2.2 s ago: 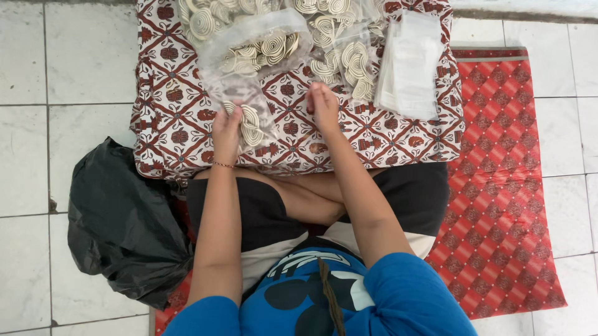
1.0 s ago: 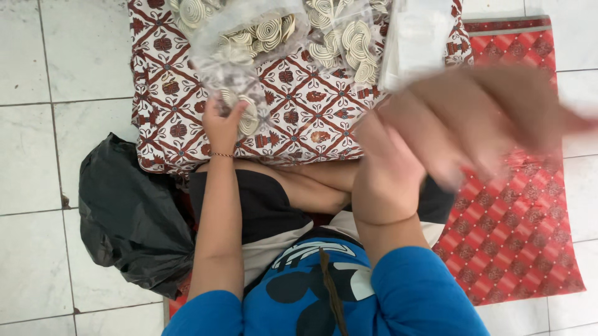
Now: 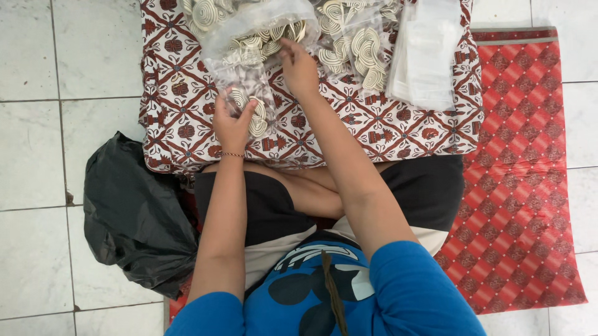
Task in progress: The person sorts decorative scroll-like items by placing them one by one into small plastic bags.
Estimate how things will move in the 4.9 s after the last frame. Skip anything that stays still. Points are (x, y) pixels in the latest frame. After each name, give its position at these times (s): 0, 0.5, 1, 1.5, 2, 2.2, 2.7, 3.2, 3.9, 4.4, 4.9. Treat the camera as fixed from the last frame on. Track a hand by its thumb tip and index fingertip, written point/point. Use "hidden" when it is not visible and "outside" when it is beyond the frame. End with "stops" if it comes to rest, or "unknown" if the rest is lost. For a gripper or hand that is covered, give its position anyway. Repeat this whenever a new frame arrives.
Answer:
small clear plastic bag of spiral pieces: (245, 98) (250, 97) (255, 101) (264, 105) (263, 109) (264, 109) (265, 108) (266, 108) (264, 108) (263, 110) (267, 113)
cream spiral disc: hidden (276, 39) (290, 48) (285, 43) (269, 56) (265, 52) (269, 63) (266, 68) (261, 88) (257, 91) (260, 95)
left hand: (255, 102)/(235, 90) (260, 104)/(242, 96) (241, 97)/(249, 103) (245, 100)/(253, 116) (245, 100)/(254, 106) (244, 99)/(254, 110) (247, 100)/(258, 106) (244, 100)/(256, 101) (244, 100)/(254, 103) (243, 100)/(252, 111) (273, 118)/(249, 123)
right hand: (283, 55)/(281, 40) (281, 48)/(276, 39) (293, 48)/(293, 48) (286, 42)/(282, 42) (265, 55)/(264, 55) (265, 54)/(262, 51) (270, 57)/(266, 60) (266, 57)/(265, 59) (263, 67)/(260, 72) (269, 73)/(256, 75) (269, 85)/(268, 85)

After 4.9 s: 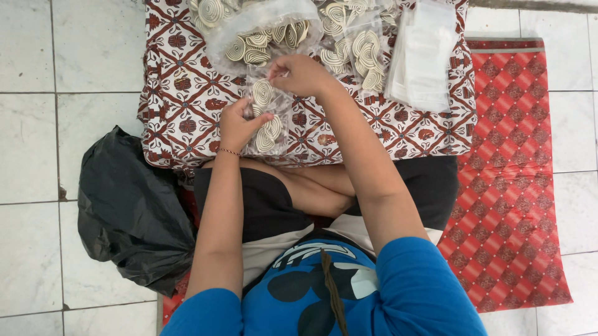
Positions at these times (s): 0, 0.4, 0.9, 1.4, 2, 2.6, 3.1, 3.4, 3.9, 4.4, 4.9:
small clear plastic bag of spiral pieces: (268, 110) (269, 111) (267, 109) (267, 111) (266, 113) (268, 115) (277, 82) (273, 92) (263, 96) (260, 100) (261, 95)
cream spiral disc: (263, 92) (264, 92) (264, 79) (264, 82) (268, 100) (273, 108) (290, 82) (282, 96) (270, 105) (264, 110) (270, 106)
left hand: (274, 115)/(250, 120) (272, 116)/(260, 105) (271, 115)/(264, 100) (272, 116)/(263, 101) (272, 116)/(261, 99) (270, 114)/(260, 99) (237, 99)/(238, 82) (254, 106)/(246, 87) (242, 103)/(241, 95) (250, 95)/(246, 91) (252, 95)/(244, 92)
right hand: (271, 82)/(270, 82) (268, 84)/(278, 94) (271, 63)/(265, 69) (270, 73)/(263, 71) (263, 84)/(266, 82) (270, 89)/(280, 98) (308, 67)/(313, 82) (305, 93)/(300, 97) (293, 108)/(293, 120) (302, 122)/(279, 111) (293, 113)/(293, 103)

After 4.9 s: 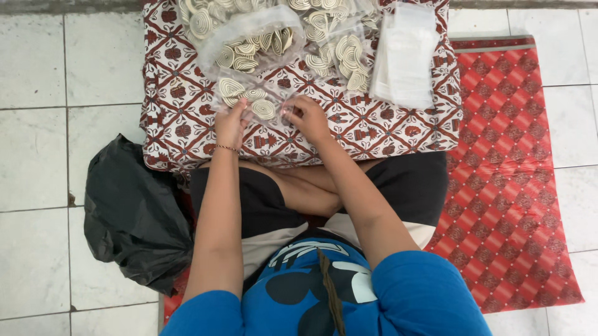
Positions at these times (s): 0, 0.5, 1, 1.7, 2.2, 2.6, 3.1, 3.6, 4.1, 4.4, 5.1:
left hand: (245, 99)/(238, 97) (247, 99)/(243, 100) (246, 101)/(239, 99) (244, 99)/(239, 99) (246, 95)/(239, 97) (248, 98)/(242, 99) (233, 97)/(235, 90) (242, 106)/(245, 100) (256, 103)/(260, 93) (259, 109)/(263, 99) (259, 105)/(264, 94)
right hand: (283, 115)/(283, 106) (282, 116)/(287, 107) (281, 113)/(285, 104) (280, 114)/(281, 98) (280, 115)/(280, 97) (278, 115)/(279, 97) (275, 116)/(272, 95) (271, 110)/(268, 102) (269, 112)/(270, 105) (273, 106)/(276, 101) (269, 107)/(274, 104)

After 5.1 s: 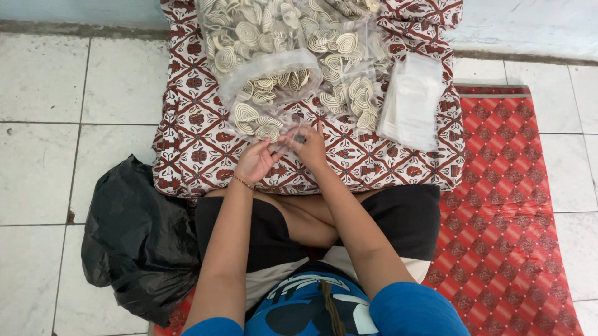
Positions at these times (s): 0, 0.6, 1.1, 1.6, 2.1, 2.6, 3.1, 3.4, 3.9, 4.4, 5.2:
small clear plastic bag of spiral pieces: (264, 126) (259, 132) (249, 131) (249, 130) (252, 130) (251, 128) (249, 129) (253, 130) stops
cream spiral disc: (267, 133) (264, 140) (257, 138) (256, 137) (256, 136) (257, 135) (256, 136) (257, 138) (255, 137) (259, 138) (261, 138)
cream spiral disc: hidden hidden hidden hidden hidden hidden hidden (282, 91) (307, 122) (308, 133) (310, 133)
left hand: (270, 138)/(276, 128) (271, 139)/(278, 135) (260, 132)/(267, 128) (258, 130)/(268, 126) (261, 134)/(265, 127) (261, 133)/(266, 128) (261, 134)/(269, 126) (268, 139)/(272, 126) stops
right hand: (280, 140)/(285, 138) (278, 145)/(287, 142) (310, 126)/(309, 121) (301, 110)/(300, 104) (285, 88)/(293, 92) (279, 89)/(280, 80) (272, 94)/(283, 96) (290, 88)/(287, 86) (313, 125)/(317, 114) (310, 134)/(308, 130) (312, 133)/(309, 131)

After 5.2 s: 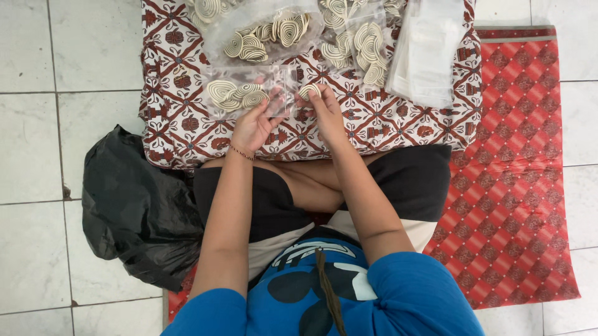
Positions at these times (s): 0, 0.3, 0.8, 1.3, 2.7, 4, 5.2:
small clear plastic bag of spiral pieces: (249, 92) (247, 91) (249, 91) (250, 90) (254, 110) (253, 108) (259, 112)
cream spiral disc: (310, 91) (310, 92) hidden hidden (317, 77) (298, 89) (292, 105)
left hand: (264, 99)/(273, 93) (266, 99)/(274, 92) (267, 100)/(267, 103) (264, 98)/(268, 97) (272, 109)/(265, 95) (304, 116)/(280, 70) (306, 114)/(279, 78)
right hand: (312, 91)/(309, 89) (312, 91)/(308, 89) (578, 143)/(594, 183) (579, 153)/(578, 181) (323, 75)/(315, 72) (297, 87)/(293, 85) (296, 98)/(296, 93)

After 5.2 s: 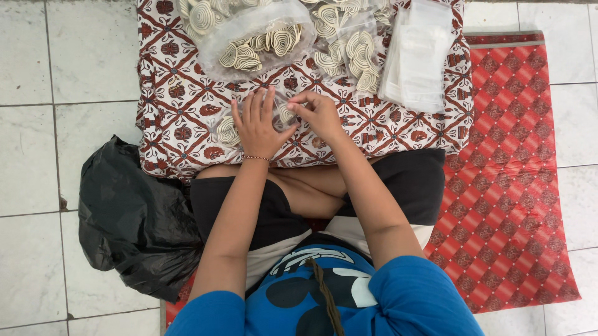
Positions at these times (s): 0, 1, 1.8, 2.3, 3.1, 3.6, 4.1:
small clear plastic bag of spiral pieces: (254, 121) (280, 115) (264, 102) (261, 103) (269, 113) (273, 114) (273, 116)
cream spiral disc: (286, 114) (295, 104) (268, 87) (266, 93) (272, 100) (277, 102) (277, 103)
left hand: (301, 122)/(272, 88) (277, 124)/(281, 107) (267, 116)/(260, 98) (271, 118)/(266, 110) (278, 126)/(269, 115) (279, 129)/(273, 115) (279, 125)/(275, 115)
right hand: (290, 108)/(290, 103) (301, 92)/(302, 95) (281, 115)/(277, 107) (278, 111)/(275, 109) (275, 111)/(279, 110) (276, 107)/(280, 107) (275, 105)/(279, 106)

